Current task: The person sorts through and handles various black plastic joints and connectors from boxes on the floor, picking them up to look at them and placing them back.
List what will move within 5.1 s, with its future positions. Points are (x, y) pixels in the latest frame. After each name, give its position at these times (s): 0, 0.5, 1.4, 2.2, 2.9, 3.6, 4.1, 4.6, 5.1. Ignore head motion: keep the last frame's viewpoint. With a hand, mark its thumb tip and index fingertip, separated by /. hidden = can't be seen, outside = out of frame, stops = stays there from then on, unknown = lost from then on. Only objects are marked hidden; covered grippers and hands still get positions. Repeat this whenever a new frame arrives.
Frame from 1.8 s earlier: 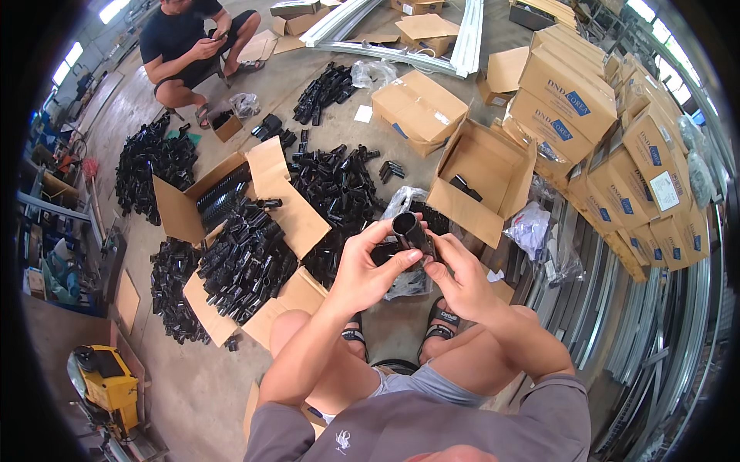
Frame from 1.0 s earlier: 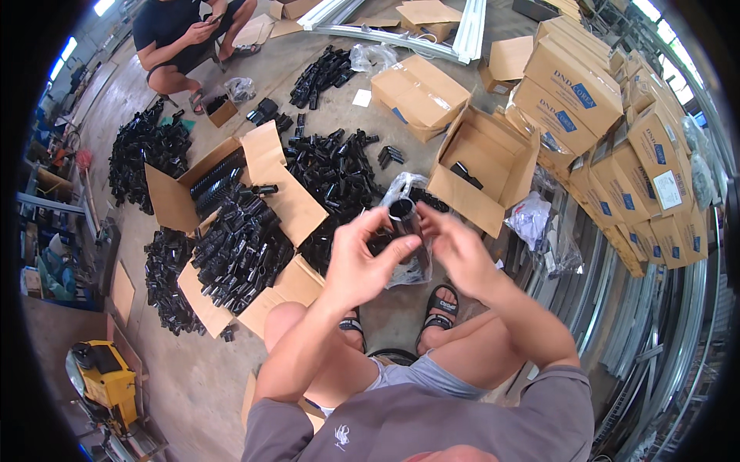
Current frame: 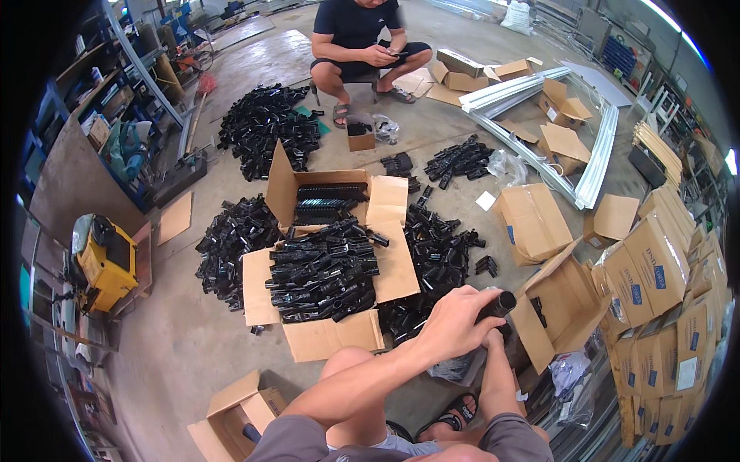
black multi-way pipe joint: (495, 307) (490, 308) (507, 341) (509, 345) (500, 340) (498, 356) (490, 331) (481, 317) (492, 317)
left hand: (498, 321)/(497, 291) (500, 321)/(497, 292) (503, 356)/(517, 327) (506, 364)/(517, 336) (491, 350)/(502, 325) (500, 341)/(504, 347) (489, 305)/(499, 313) (473, 298)/(479, 305) (485, 301)/(490, 306)
right hand: (482, 335)/(487, 333) (484, 323)/(489, 318) (528, 358)/(538, 354) (523, 356)/(526, 351) (498, 338)/(496, 343) (518, 338)/(509, 341) (468, 357)/(469, 358) (440, 356)/(441, 355) (445, 350)/(444, 345)

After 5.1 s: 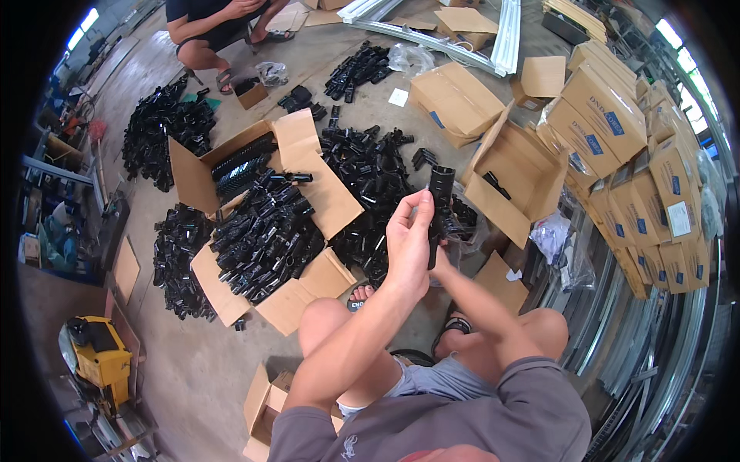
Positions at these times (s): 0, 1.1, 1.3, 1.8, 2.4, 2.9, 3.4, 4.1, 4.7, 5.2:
black multi-way pipe joint: (442, 208) (479, 211) stops
left hand: (426, 193)/(435, 196) (472, 214)/(466, 200) stops
right hand: (418, 258)/(416, 253) (491, 220)/(491, 208) (488, 220)/(488, 210) (490, 222)/(495, 213) (492, 224)/(498, 216) stops

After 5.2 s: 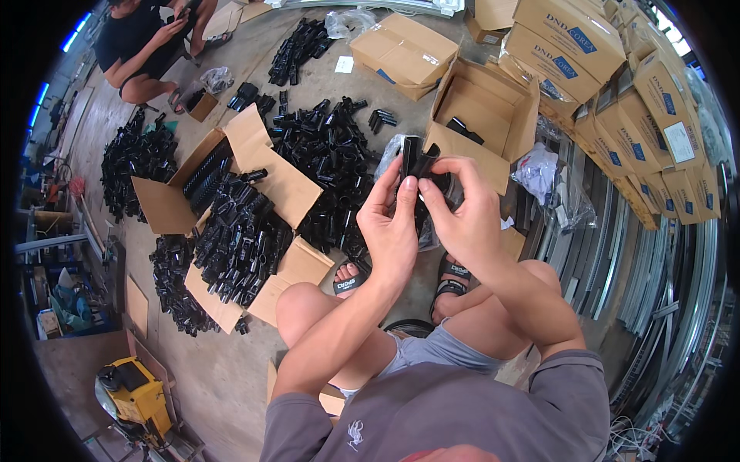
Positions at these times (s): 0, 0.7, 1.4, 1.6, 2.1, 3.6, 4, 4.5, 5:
black multi-way pipe joint: (416, 170) (407, 183) (440, 172) (438, 168) (432, 169) (374, 162) (379, 173) (380, 177) (403, 177)
left hand: (411, 180)/(400, 158) (386, 168)/(397, 150) (436, 199)/(453, 183) (440, 205)/(451, 180) (441, 210)/(448, 195) (350, 194)/(346, 165) (352, 202)/(352, 173) (356, 204)/(355, 177) (371, 204)/(373, 175)
right hand: (431, 180)/(438, 176) (436, 192)/(424, 175) (475, 163)/(473, 154) (479, 164)/(479, 154) (477, 170)/(475, 162) (427, 184)/(429, 181) (430, 195)/(432, 190) (431, 191)/(431, 186) (447, 158)/(443, 148)

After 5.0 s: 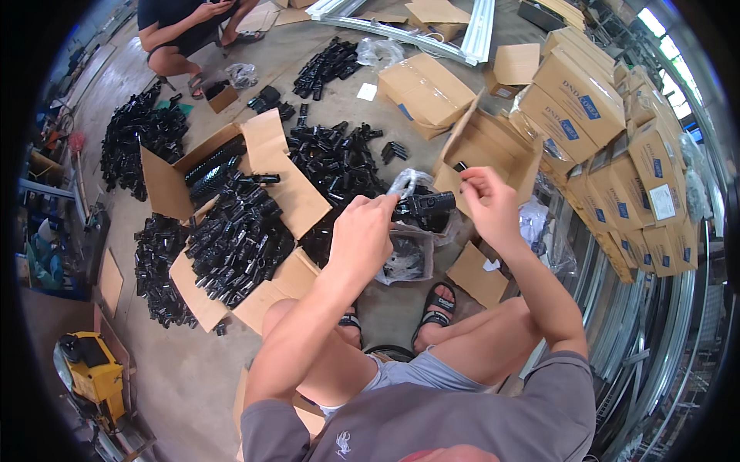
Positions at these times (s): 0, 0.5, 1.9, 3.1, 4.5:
black multi-way pipe joint: (421, 207) (421, 223) (392, 151) (397, 153) (419, 176)
left hand: (388, 227)/(394, 200) (405, 235)/(414, 216) (387, 185)/(403, 172) (397, 186)/(409, 170) (430, 209)/(423, 189)
right hand: (459, 197)/(457, 187) (431, 225)/(431, 220) (388, 266)/(389, 261) (381, 256)/(382, 253) (436, 197)/(438, 190)

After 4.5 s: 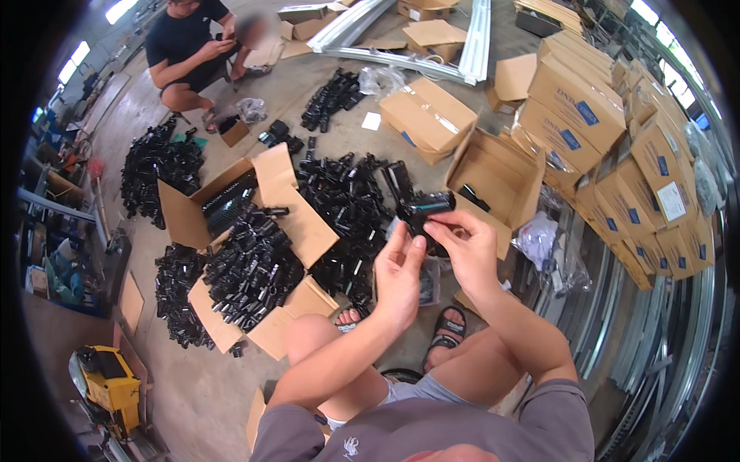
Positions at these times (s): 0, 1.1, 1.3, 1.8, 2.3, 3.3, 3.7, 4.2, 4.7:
black multi-way pipe joint: (412, 206) (397, 204) (407, 201) (404, 202) (412, 204) (418, 207) (419, 207) (419, 209) (426, 241)
left hand: (423, 237)/(418, 217) (411, 241)/(398, 220) (414, 239)/(405, 220) (413, 241)/(406, 221) (415, 236)/(410, 217) (422, 238)/(411, 215) (424, 239)/(407, 215) (422, 238)/(405, 217) (422, 238)/(427, 235)

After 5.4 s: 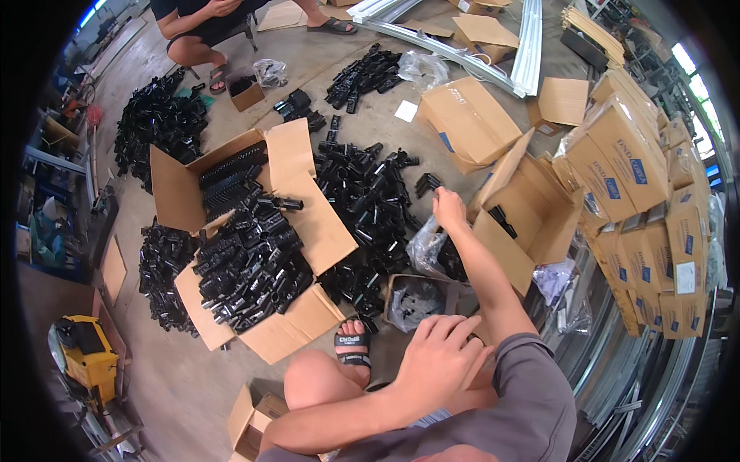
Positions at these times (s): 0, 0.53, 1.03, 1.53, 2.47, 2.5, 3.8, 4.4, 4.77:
black multi-way pipe joint: (472, 342) (450, 322) (445, 325) (453, 323) hidden hidden (486, 305) (478, 315) (476, 311)
black L-shaped joint half: (428, 184) (425, 183) (419, 188) (433, 187) (437, 200) (443, 213) (524, 339) (535, 347) (557, 349)
left hand: (487, 353)/(475, 349) (472, 337)/(467, 310) (465, 338)/(462, 314) (471, 339)/(469, 314) (476, 310)/(445, 257) (477, 306)/(439, 252) (486, 301)/(502, 301) (496, 346)/(498, 321) (490, 348)/(484, 318)
right hand: (434, 198)/(437, 193) (434, 197)/(440, 193) (426, 199)/(437, 193) (440, 192)/(448, 184) (462, 196)/(467, 181) (473, 204)/(476, 187) (547, 301)/(549, 286) (534, 309)/(537, 296) (519, 315)/(522, 296)

